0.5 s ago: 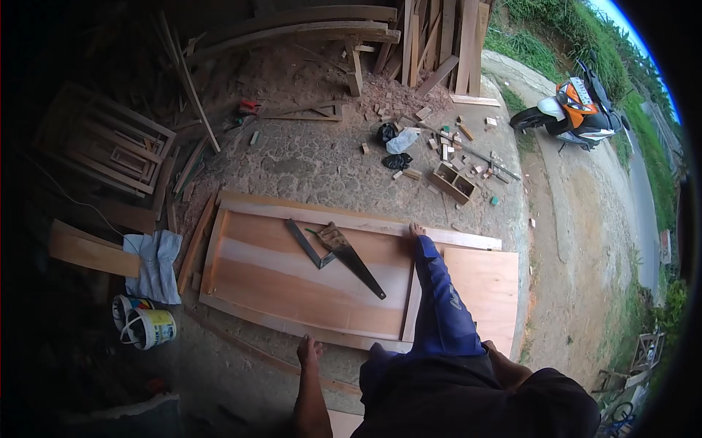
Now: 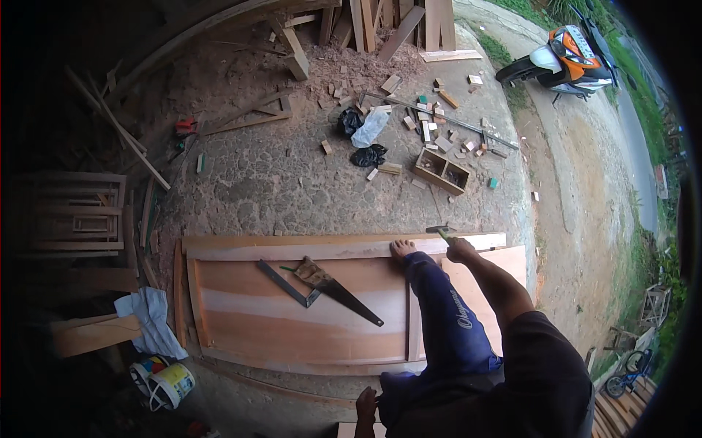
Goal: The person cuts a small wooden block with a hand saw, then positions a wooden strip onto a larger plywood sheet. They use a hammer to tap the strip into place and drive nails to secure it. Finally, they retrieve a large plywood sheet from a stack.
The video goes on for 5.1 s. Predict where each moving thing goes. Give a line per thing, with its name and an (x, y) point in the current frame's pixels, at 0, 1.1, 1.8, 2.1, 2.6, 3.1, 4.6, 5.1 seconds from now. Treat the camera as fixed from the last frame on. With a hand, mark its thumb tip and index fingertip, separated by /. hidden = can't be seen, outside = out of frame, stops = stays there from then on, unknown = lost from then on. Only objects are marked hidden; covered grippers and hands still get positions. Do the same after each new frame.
large long pale plywood sheet: hidden (587, 433) (587, 433) (587, 433) (587, 433) (587, 433) outside hidden
left hand: (366, 392)/(365, 389) (358, 111)/(357, 115) (512, 151)/(500, 154) (552, 166)/(542, 168) (597, 213)/(591, 212) (604, 298)/(597, 295) (607, 349)/(604, 348) (611, 388)/(609, 389)
right hand: (444, 244)/(442, 241) (414, 267)/(411, 271) (519, 264)/(512, 268) (549, 278)/(543, 281) (559, 279)/(555, 279) (574, 370)/(569, 373) unknown

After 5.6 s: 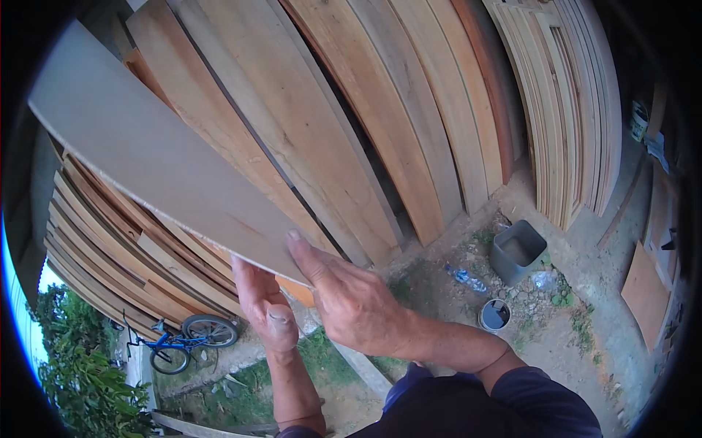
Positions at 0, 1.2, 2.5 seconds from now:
large long pale plywood sheet: (175, 181) (162, 227) hidden
left hand: (273, 313)/(232, 244) outside (564, 377)/(549, 370)
right hand: (311, 283)/(297, 233) (343, 429)/(348, 395) unknown

